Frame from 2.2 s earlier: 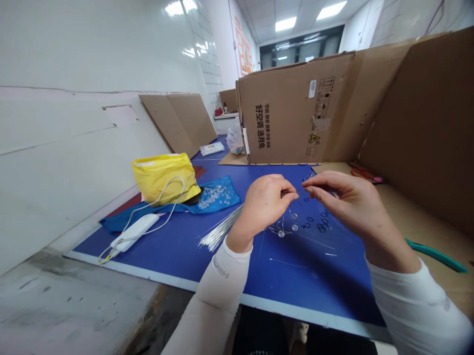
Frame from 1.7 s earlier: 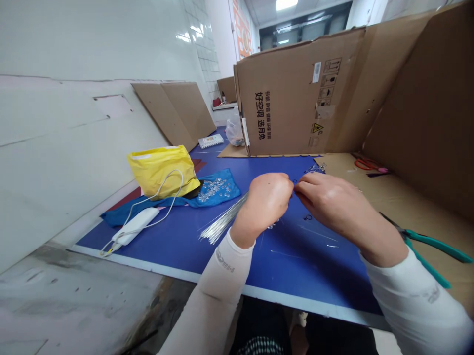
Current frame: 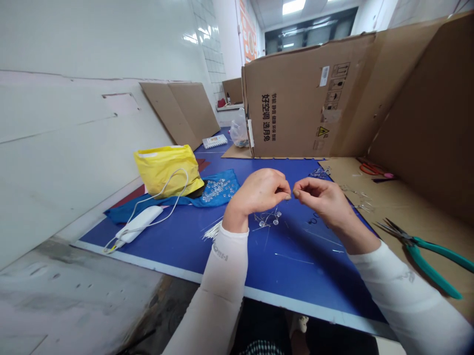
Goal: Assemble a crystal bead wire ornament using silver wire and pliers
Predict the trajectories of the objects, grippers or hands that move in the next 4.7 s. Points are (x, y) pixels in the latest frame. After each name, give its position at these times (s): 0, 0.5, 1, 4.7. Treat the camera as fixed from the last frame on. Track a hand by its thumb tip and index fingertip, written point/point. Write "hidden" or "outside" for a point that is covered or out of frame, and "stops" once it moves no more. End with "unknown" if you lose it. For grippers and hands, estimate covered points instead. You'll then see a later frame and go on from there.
left hand: (287, 194)/(288, 200) (285, 196)/(287, 200) (293, 199)/(293, 202) (306, 211)/(306, 220)
right hand: (293, 193)/(295, 195) (296, 196)/(291, 200) (360, 203)/(358, 200) unknown

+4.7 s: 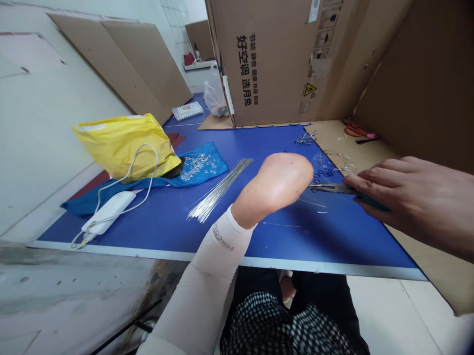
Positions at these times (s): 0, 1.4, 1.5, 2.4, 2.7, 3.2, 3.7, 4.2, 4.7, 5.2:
silver wire ornament with crystal beads: hidden (289, 189) (290, 186) (301, 179) (306, 177) (311, 174) (313, 168) (318, 166) stops
left hand: (292, 178)/(292, 188) (308, 161)/(309, 166) (309, 159)/(309, 163) (319, 146)/(319, 150) (310, 151)/(321, 147) (311, 145)/(316, 148) (310, 144)/(318, 146) (315, 143)/(325, 145) (320, 145)/(329, 148) (317, 143)/(332, 137)

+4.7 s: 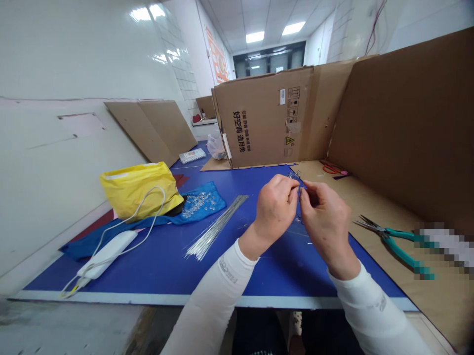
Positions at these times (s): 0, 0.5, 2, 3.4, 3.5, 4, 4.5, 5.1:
silver wire ornament with crystal beads: (298, 200) (297, 202) (294, 202) (289, 197) (296, 198) (302, 201) (306, 206) (307, 208)
left hand: (294, 187)/(300, 189) (292, 185)/(301, 181) (288, 181)/(294, 180) (292, 179)/(295, 174) (297, 184)/(304, 183) (300, 183)/(301, 182) (304, 189)/(303, 190) (307, 192)/(305, 192)
right hand: (302, 190)/(300, 184) (301, 192)/(299, 186) (304, 195)/(298, 190) (300, 187)/(291, 189) (305, 186)/(295, 186) (313, 193)/(310, 191) (313, 194)/(315, 195) (316, 197)/(319, 200)

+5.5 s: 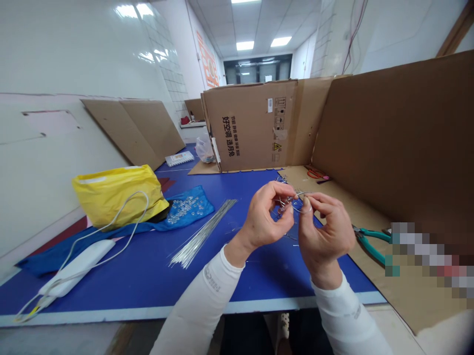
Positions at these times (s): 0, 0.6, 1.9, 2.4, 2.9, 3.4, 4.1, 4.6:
left hand: (295, 207)/(296, 199) (294, 201)/(295, 199) (293, 200)/(292, 200) (288, 196)/(286, 194) stops
right hand: (304, 201)/(306, 204) (304, 210)/(304, 204) (294, 190)/(305, 200) (294, 186)/(304, 195) (288, 187)/(301, 195) (294, 193)/(306, 201) (294, 186)/(306, 195) (291, 186)/(301, 195)

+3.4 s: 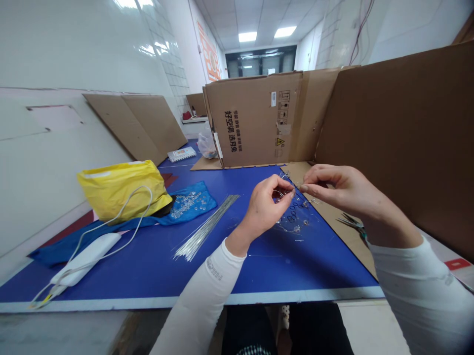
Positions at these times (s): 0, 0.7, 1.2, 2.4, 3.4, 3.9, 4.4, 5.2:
silver wire ornament with crystal beads: (293, 208) (292, 213) (290, 212) (284, 208) (281, 195) stops
left hand: (293, 193)/(291, 192) (295, 194)/(290, 191) (294, 193)/(290, 191) (287, 190)/(280, 189) (275, 182)/(272, 187) (274, 183)/(272, 188) (273, 181)/(271, 187) (275, 183)/(274, 190)
right hand: (299, 187)/(310, 196) (298, 181)/(310, 190) (295, 181)/(305, 190) (288, 188)/(295, 190) (281, 178)/(283, 180) stops

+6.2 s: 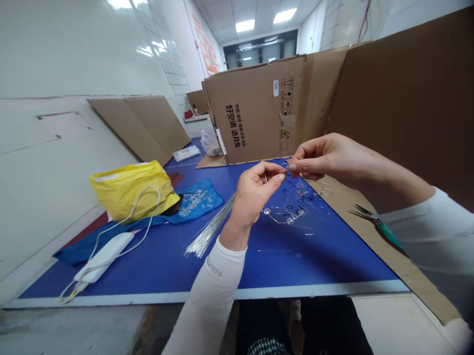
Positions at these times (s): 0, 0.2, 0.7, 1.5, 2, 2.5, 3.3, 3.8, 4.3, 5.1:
silver wire ornament with crystal beads: (286, 197) (286, 198) (285, 199) (284, 208) (283, 204) (283, 205) (284, 205) (282, 202) (281, 202) (285, 198)
left hand: (284, 175)/(284, 174) (286, 177)/(286, 175) (289, 178)/(285, 176) (293, 180)/(287, 181) (288, 171)/(282, 181) (287, 171)/(278, 184) (288, 171)/(278, 184) (286, 169)/(278, 181) (286, 171)/(279, 182) (286, 172)/(276, 179)
right hand: (281, 168)/(295, 171) (280, 166)/(299, 170) (286, 167)/(297, 170) (287, 176)/(288, 177) (289, 175)/(292, 176) (289, 175)/(293, 176) (290, 177)/(297, 178) (283, 177)/(294, 177) (288, 180)/(292, 182) (284, 177)/(298, 179)

